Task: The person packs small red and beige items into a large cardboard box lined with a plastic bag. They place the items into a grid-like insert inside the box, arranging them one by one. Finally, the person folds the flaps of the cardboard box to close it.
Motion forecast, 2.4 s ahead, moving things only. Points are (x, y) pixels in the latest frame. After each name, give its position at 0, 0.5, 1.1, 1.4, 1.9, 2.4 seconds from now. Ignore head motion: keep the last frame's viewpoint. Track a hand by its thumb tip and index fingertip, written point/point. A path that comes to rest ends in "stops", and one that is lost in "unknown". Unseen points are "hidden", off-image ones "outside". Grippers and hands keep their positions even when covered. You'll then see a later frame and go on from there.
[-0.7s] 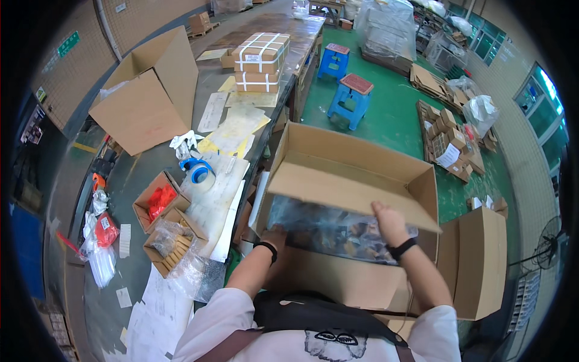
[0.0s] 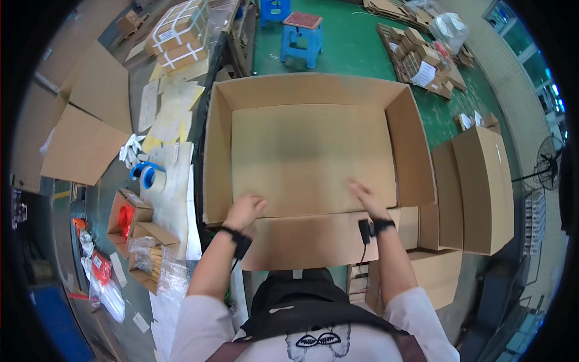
large cardboard box: (317, 172) (326, 173) (328, 123) (334, 118) (316, 90) (285, 145)
left hand: (262, 207)/(259, 207) (227, 251)/(235, 255) (239, 152)/(229, 134) (272, 209)/(273, 184) (287, 230)/(282, 205) (280, 199)/(272, 179)
right hand: (358, 192)/(358, 183) (409, 250)/(408, 251) (415, 154)/(415, 143) (421, 178)/(415, 159) (398, 148)/(390, 147) (337, 157)/(338, 141)

